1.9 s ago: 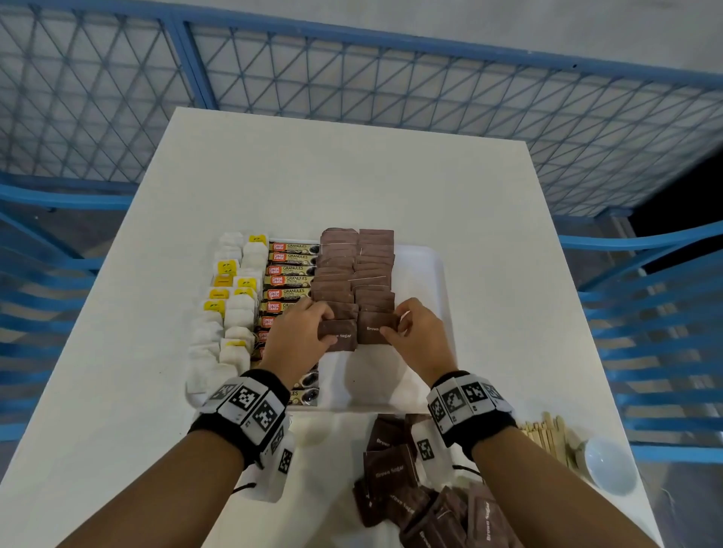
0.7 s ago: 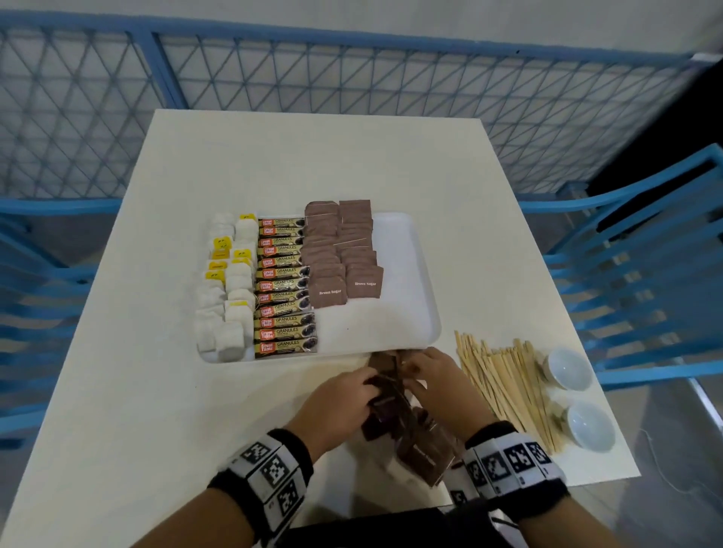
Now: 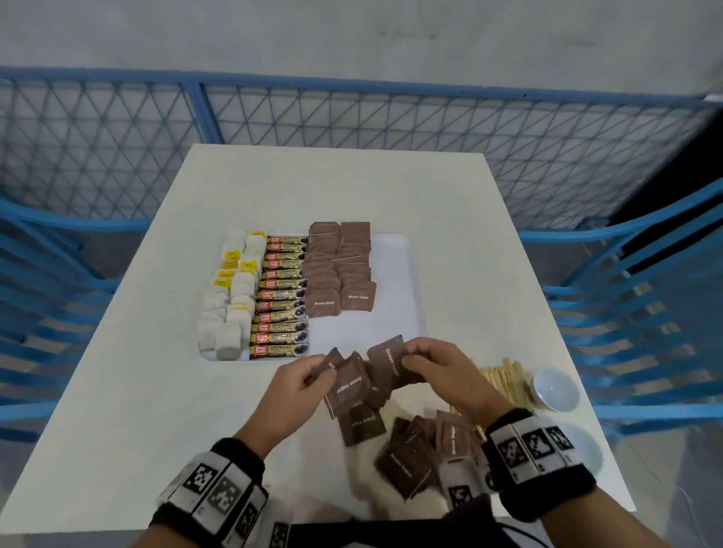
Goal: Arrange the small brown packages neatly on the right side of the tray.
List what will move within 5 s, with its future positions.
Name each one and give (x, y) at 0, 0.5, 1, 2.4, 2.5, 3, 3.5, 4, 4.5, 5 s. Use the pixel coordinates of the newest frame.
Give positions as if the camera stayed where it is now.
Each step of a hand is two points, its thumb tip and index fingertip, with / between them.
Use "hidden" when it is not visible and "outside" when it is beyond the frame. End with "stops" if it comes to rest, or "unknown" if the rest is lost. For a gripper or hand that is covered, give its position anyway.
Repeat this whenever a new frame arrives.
bunch of brown sugar packets: (359, 379) (366, 364) (319, 373) (314, 392) (316, 392) (346, 373) (336, 384) (324, 390) stops
pile of brown sugar packets: (408, 460) (408, 460) (408, 460) (395, 456) (395, 453) (360, 362) hidden hidden hidden hidden
small stack of brown sugar packets: (454, 436) (454, 436) (457, 450) (450, 477) (450, 477) (450, 477) (450, 477) (446, 453) (457, 425) (465, 449)
left hand: (336, 368)/(341, 380) (384, 365)/(376, 348) (327, 381)/(340, 339) (329, 386)/(326, 363) (329, 386)/(327, 363) (337, 361)/(348, 343) (353, 381)/(350, 351) (343, 382)/(340, 362) stops
right hand: (404, 359)/(400, 367) (379, 369)/(387, 369) (448, 451)/(439, 405) (395, 459)/(394, 419) (396, 454)/(390, 419) (362, 368)/(358, 351) (371, 348)/(349, 344) (441, 462)/(425, 401) (441, 412)/(430, 400) (474, 447)/(452, 421)

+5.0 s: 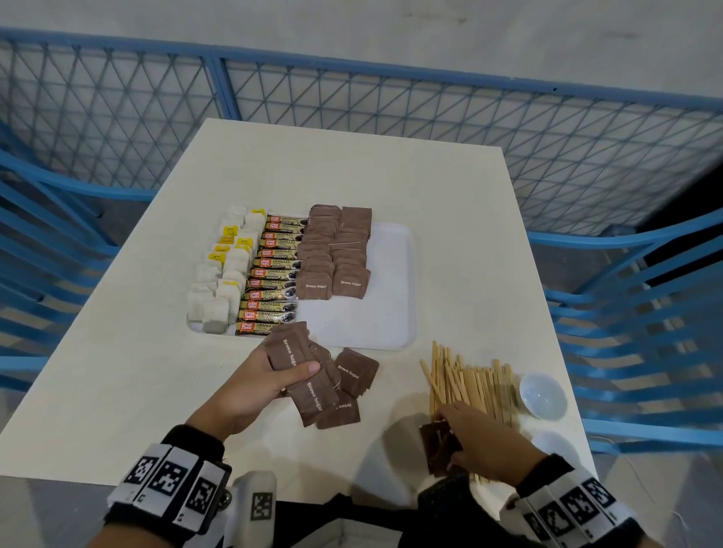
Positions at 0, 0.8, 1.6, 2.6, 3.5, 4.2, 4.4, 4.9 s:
bunch of brown sugar packets: (302, 371) (287, 372) (272, 368) (280, 324) (237, 319) (194, 323) (204, 320) (213, 313)
small stack of brown sugar packets: (438, 446) (361, 397) (337, 371) (302, 313) hidden hidden hidden hidden
brown sugar packet: (340, 412) (340, 412) (340, 412) (340, 412) (326, 412) (316, 322) (316, 302) (300, 283)
left hand: (316, 365)/(317, 345) (304, 366)/(302, 353) (288, 364)/(287, 344) (277, 301)/(292, 292) (255, 313)/(259, 288) (214, 316)/(220, 288) (219, 314)/(228, 288) (231, 307)/(233, 282)
right hand: (448, 446)/(430, 417) (363, 398)/(357, 369) (335, 377)/(355, 346) (303, 311)/(309, 290) (326, 419)/(332, 387) (336, 322)/(334, 314) (336, 307)/(336, 302) (325, 289)/(331, 284)

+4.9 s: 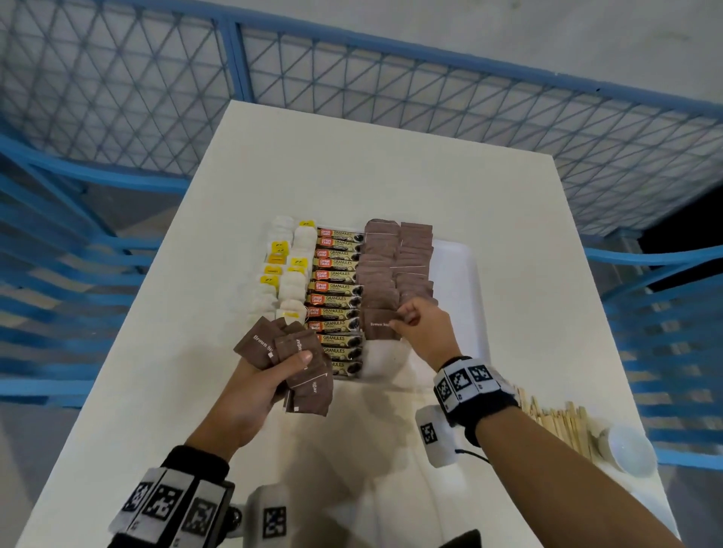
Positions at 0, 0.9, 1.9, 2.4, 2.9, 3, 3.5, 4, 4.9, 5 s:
bunch of brown sugar packets: (290, 363) (322, 346) (329, 343) (321, 344) (305, 345) (305, 346) (311, 348) (317, 348) (347, 355) (345, 362)
brown sugar packet: (381, 324) (410, 323) stops
brown sugar packet: hidden hidden (345, 335) (367, 324) (409, 318) (424, 317) (431, 320) (418, 320) hidden hidden
brown sugar packet: hidden hidden hidden hidden hidden hidden hidden hidden (345, 314) (358, 292)
left hand: (314, 358)/(306, 323) (338, 334)/(341, 315) (360, 365)/(354, 326) (358, 361)/(346, 319) (335, 362)/(328, 320) (335, 363)/(328, 322) (343, 364)/(331, 320) (355, 357)/(338, 322) (368, 376)/(358, 341) (363, 376)/(351, 334)
right hand: (392, 321)/(398, 315) (343, 348)/(361, 344) (362, 341)/(366, 353) (379, 329)/(373, 341) (423, 327)/(432, 323) (436, 322)/(443, 319) (432, 327)/(437, 320) (420, 324)/(422, 298) (339, 311)/(342, 300) (362, 280)/(371, 277)

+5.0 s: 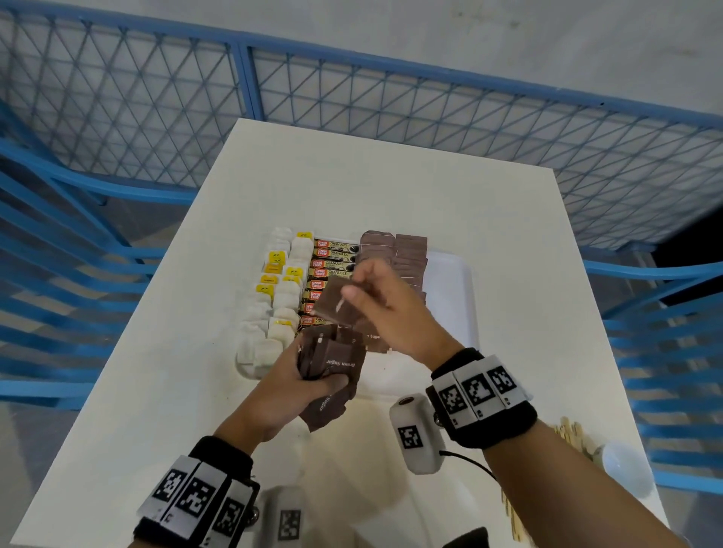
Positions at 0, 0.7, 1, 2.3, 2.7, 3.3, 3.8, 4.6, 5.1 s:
bunch of brown sugar packets: (330, 369) (291, 370) (297, 367) (305, 364) (303, 367) (296, 361) (294, 365) (308, 366) (305, 368)
brown sugar packet: (338, 301) (371, 347) (370, 340) hidden hidden (368, 342) (368, 342) hidden hidden
brown sugar packet: hidden hidden hidden (341, 340) (339, 351) (410, 323) (414, 343) hidden hidden
brown sugar packet: hidden hidden hidden hidden hidden (322, 348) (319, 352) (339, 353) (376, 325)
left hand: (346, 384)/(337, 342) (307, 376)/(299, 335) (314, 374)/(305, 331) (326, 365)/(324, 329) (326, 362)/(324, 337) (305, 358)/(306, 328) (304, 360)/(303, 332) (322, 361)/(322, 334) (318, 365)/(316, 338)
right hand: (345, 290)/(354, 287) (378, 346)/(377, 340) (378, 339)/(381, 329) (347, 338)/(333, 319) (340, 348)/(322, 336) (418, 318)/(417, 309) (425, 350)/(425, 345) (357, 343)/(358, 347) (381, 325)/(380, 319)

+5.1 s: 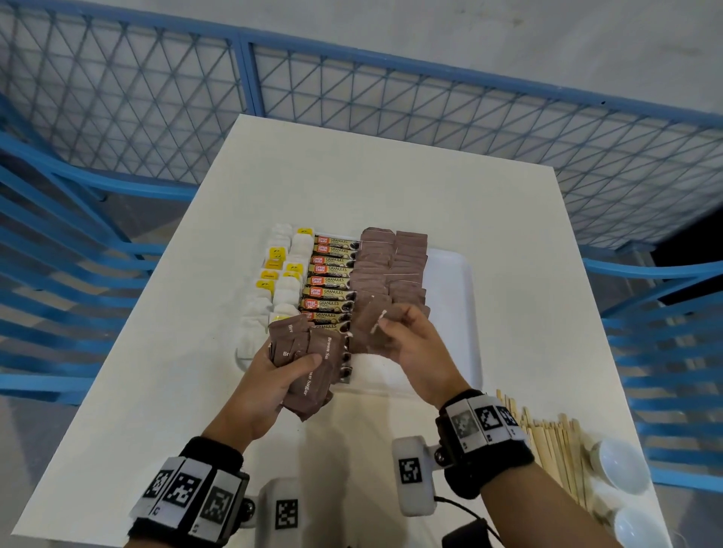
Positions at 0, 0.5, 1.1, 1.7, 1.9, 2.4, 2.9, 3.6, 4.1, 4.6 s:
bunch of brown sugar packets: (305, 363) (299, 362) (302, 359) (304, 360) (303, 361) (303, 360) (305, 358) (308, 355) stops
brown sugar packet: (376, 321) (379, 348) (369, 339) (369, 342) stops
brown sugar packet: (325, 348) (319, 346) (322, 342) (335, 340) (357, 336) (413, 348) (409, 342) (408, 338) stops
left hand: (318, 360)/(316, 333) (312, 357)/(311, 332) (315, 354)/(312, 330) (321, 354)/(320, 328) (319, 357)/(316, 332) (318, 354)/(319, 330) (319, 354)/(319, 332) (324, 348)/(322, 323) (332, 342)/(334, 325) (332, 361)/(332, 327)
right hand: (381, 321)/(380, 315) (375, 352)/(377, 339) (367, 343)/(378, 316) (341, 343)/(349, 347) (364, 333)/(364, 326) (418, 350)/(419, 343) (407, 353)/(416, 330) (404, 352)/(418, 314) (361, 336)/(364, 354) (343, 361)/(342, 352)

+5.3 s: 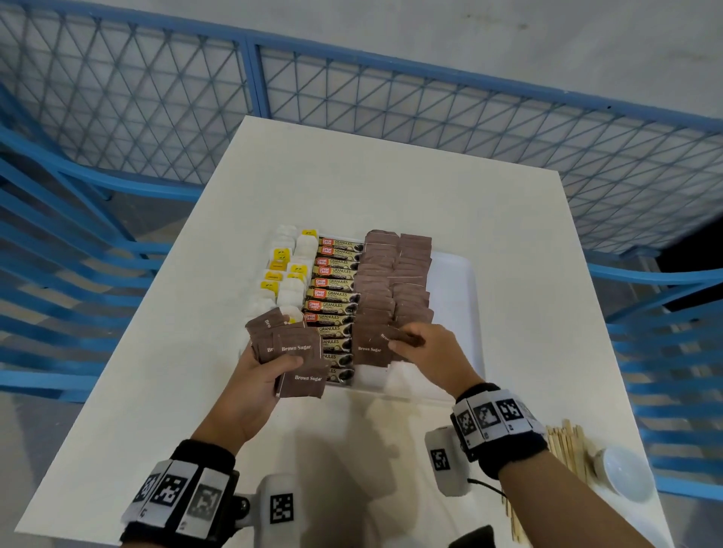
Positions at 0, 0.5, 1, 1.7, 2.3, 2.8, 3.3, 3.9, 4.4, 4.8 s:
bunch of brown sugar packets: (288, 354) (290, 354) (298, 350) (286, 344) (296, 343) (305, 342) (299, 346) (312, 350) (313, 358) (310, 359)
brown sugar packet: (396, 337) (371, 353) hidden hidden hidden hidden hidden hidden hidden hidden
brown sugar packet: (303, 381) (304, 381) (317, 376) (377, 364) (374, 359) hidden hidden hidden hidden hidden
brown sugar packet: hidden hidden hidden (307, 348) (316, 349) (340, 345) (374, 362) (370, 367) hidden hidden
brown sugar packet: hidden hidden hidden hidden hidden hidden (307, 353) (322, 355) (342, 356) (371, 374)
left hand: (301, 359)/(301, 322) (303, 360)/(305, 326) (314, 352)/(314, 319) (300, 349)/(297, 323) (312, 351)/(308, 327) (330, 350)/(328, 331) (317, 356)/(319, 335) (331, 361)/(331, 339) (327, 367)/(334, 336) (323, 369)/(328, 342)
right hand: (391, 342)/(393, 342) (368, 353)/(379, 335) (331, 358)/(340, 366) (387, 365)/(395, 360) (371, 369)/(381, 341) (343, 349)/(345, 332) (382, 363)/(386, 358) (369, 354)/(376, 339) (353, 355)/(355, 346) (383, 370)/(387, 364)

